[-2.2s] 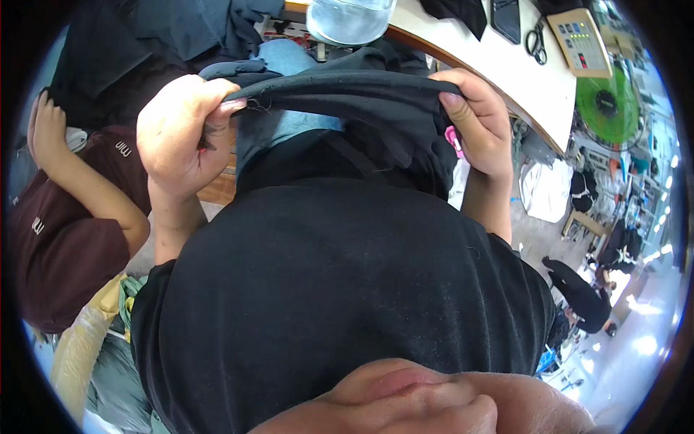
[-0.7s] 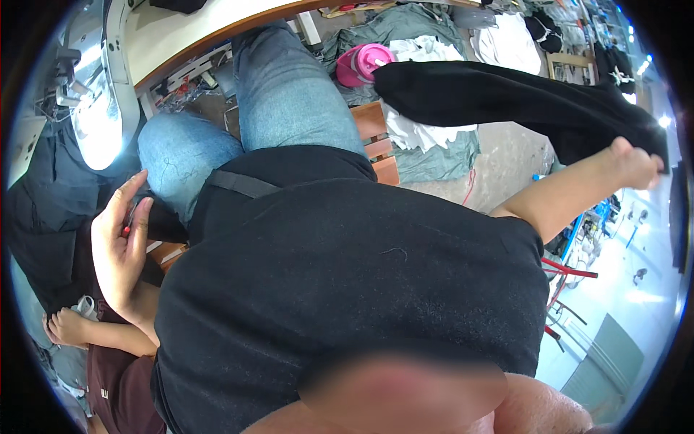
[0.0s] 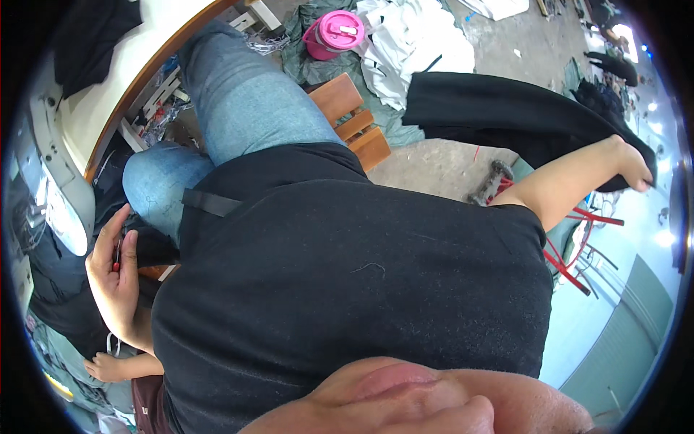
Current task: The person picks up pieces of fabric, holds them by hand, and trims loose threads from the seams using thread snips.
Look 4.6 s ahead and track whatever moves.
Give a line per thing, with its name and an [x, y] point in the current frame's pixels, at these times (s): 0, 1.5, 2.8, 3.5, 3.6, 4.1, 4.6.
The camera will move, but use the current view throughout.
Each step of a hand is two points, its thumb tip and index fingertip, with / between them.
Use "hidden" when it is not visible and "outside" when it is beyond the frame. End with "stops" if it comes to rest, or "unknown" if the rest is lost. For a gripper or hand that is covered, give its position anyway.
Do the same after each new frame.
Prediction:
long black garment: [520, 114] [220, 166] hidden hidden hidden hidden hidden
small black fabric piece: hidden [128, 171] [91, 209] [140, 314] [140, 338] [146, 271] [133, 271]
red thread snips: [117, 256] [95, 346] [126, 256] [117, 314] [118, 338] [145, 285] [170, 316]
left hand: [127, 231]/[122, 208] [91, 324]/[85, 309] [153, 246]/[111, 235] [124, 309]/[132, 291] [128, 341]/[132, 314] [161, 280]/[135, 278] [171, 308]/[159, 312]
right hand: [657, 167]/[658, 163] [150, 147]/[141, 140] [72, 162]/[61, 166] [143, 280]/[102, 281] [148, 287]/[108, 285] [153, 263]/[136, 262] [177, 282]/[165, 254]

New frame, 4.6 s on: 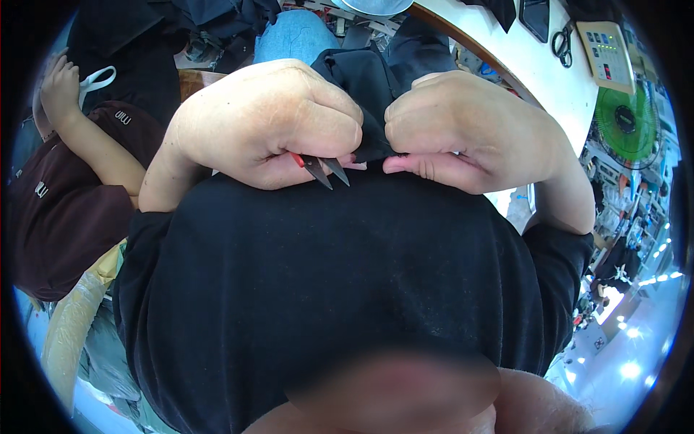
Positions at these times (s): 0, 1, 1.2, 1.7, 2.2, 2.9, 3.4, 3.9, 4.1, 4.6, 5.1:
small black fabric piece: [367, 98] [379, 54] [390, 50] [334, 69] [294, 36] [351, 29] [332, 50] [332, 56] [339, 105] [305, 71] [296, 80]
red thread snips: [319, 167] [342, 158] [348, 151] [273, 22] [189, 30] [295, 60] [263, 14] [281, 24] hidden hidden hidden
left hand: [339, 165]/[309, 148] [362, 111]/[359, 92] [380, 123]/[382, 102] [332, 19]/outside [258, 10]/[261, 5] [342, 21]/outside [304, 9]/[319, 11] [328, 14]/[328, 31] [335, 62]/[347, 50] [250, 9]/[261, 17] [273, 39]/[271, 40]
right hand: [401, 167]/[431, 147] [435, 80]/[427, 51] [456, 47]/[439, 16] [405, 16]/outside [363, 8]/outside [369, 23]/[365, 1] [374, 20]/[368, 11] [464, 13]/[436, 7] [420, 21]/[404, 25] [311, 70]/[328, 45] [337, 70]/[331, 67]

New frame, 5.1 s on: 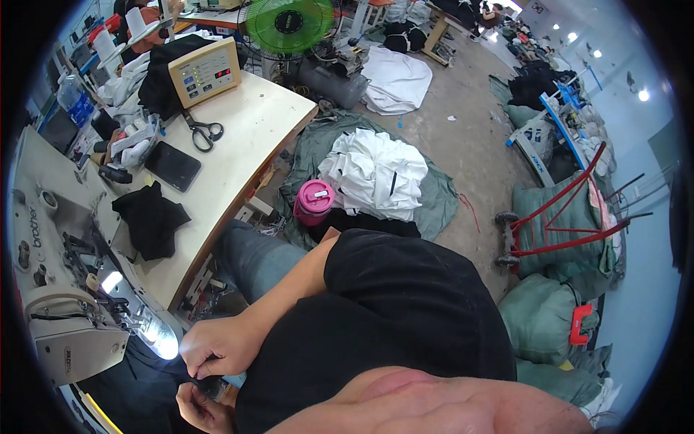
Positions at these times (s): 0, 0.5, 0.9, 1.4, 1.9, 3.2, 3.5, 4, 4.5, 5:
small black fabric piece: [211, 386] [228, 413] [206, 405] [188, 348] [193, 366] [175, 369] [175, 368] [173, 369] [189, 375] [187, 386]
red thread snips: hidden hidden hidden [195, 414] [185, 394] [170, 379] [168, 378] [166, 378] [176, 391] [170, 404]
left hand: [191, 384]/[192, 384] [181, 380]/[181, 381] [171, 387]/[166, 384] [179, 387]/[169, 379] [181, 373]/[176, 369] [170, 391]/[156, 362] [167, 390]/[155, 362] [171, 392]/[155, 368] [173, 381]/[172, 372] [164, 393]/[155, 383]
right hand: [204, 376]/[202, 378] [230, 404]/[230, 402] [212, 398]/[217, 398] [185, 329]/[177, 321] [182, 344]/[173, 340] [169, 352]/[157, 352] [171, 353]/[157, 352] [178, 360]/[162, 356] [177, 360]/[167, 359] [168, 375]/[160, 373]

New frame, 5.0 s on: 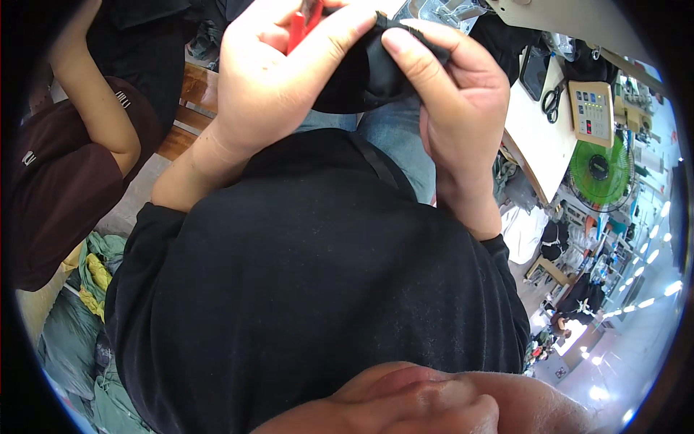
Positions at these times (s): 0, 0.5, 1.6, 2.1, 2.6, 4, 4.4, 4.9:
small black fabric piece: [369, 74] [378, 39] [369, 40] [373, 39] [370, 38] [360, 67] [387, 49] [385, 48]
red thread snips: [306, 20] [364, 15] [359, 17] [366, 18] [363, 19] [296, 18] [371, 31] [370, 32]
left hand: [347, 15]/[365, 1] [349, 24]/outside [344, 32]/[370, 1] [348, 30]/outside [345, 29]/outside [334, 21]/[344, 5] [350, 27]/[387, 4] [350, 26]/[389, 6]
right hand: [399, 43]/[396, 22] [398, 28]/[397, 7] [386, 34]/[386, 11] [391, 33]/[395, 6] [390, 31]/[392, 7] [403, 49]/[400, 27] [415, 51]/[417, 23] [413, 49]/[416, 21]

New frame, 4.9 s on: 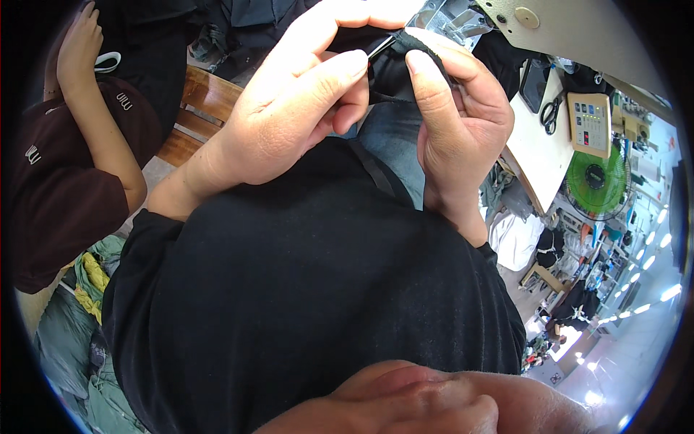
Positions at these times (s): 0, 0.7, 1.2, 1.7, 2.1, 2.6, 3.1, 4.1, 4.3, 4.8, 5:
small black fabric piece: [390, 67] [388, 76] [392, 88] [373, 101] [385, 90] [388, 81] [384, 82] [375, 103] [375, 104] [356, 156] [385, 160]
red thread snips: [376, 51] [382, 56] [336, 64] [311, 39] [332, 52] [385, 63] [381, 60] [313, 50] [306, 47] [291, 112] hidden
left hand: [357, 46]/[396, 23] [359, 66]/[389, 39] [374, 74]/[396, 40] [355, 47]/[362, 40] [355, 53]/[387, 20] [369, 67]/[407, 36] [364, 63]/[400, 40] [360, 61]/[366, 53] [353, 53]/[363, 50] [349, 88]/[355, 79] [342, 109]/[346, 93]
right hand: [418, 70]/[422, 40] [411, 79]/[416, 52] [418, 81]/[424, 64] [413, 81]/[418, 62] [412, 76]/[416, 56] [413, 75]/[419, 52] [398, 83]/[409, 58] [407, 94]/[412, 82] [415, 93]/[418, 77] [366, 132]/[369, 112] [395, 161]/[395, 147]

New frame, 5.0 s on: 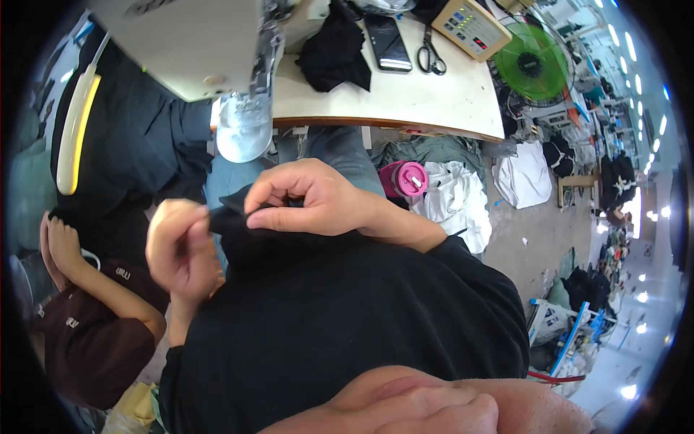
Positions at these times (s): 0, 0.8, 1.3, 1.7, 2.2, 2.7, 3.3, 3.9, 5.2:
small black fabric piece: [249, 233] [436, 148] [592, 176] [611, 181] [658, 266] [433, 107] [421, 129] [412, 111] [358, 134]
red thread snips: hidden hidden hidden hidden hidden [376, 131] [356, 113] [397, 106] [337, 118]
left hand: [193, 228]/[194, 216] [70, 175]/[66, 170] [34, 224]/[28, 219] unknown
right hand: [262, 227]/[259, 217] [457, 113]/[456, 110] [634, 132]/[644, 126] [651, 156]/[653, 160] unknown

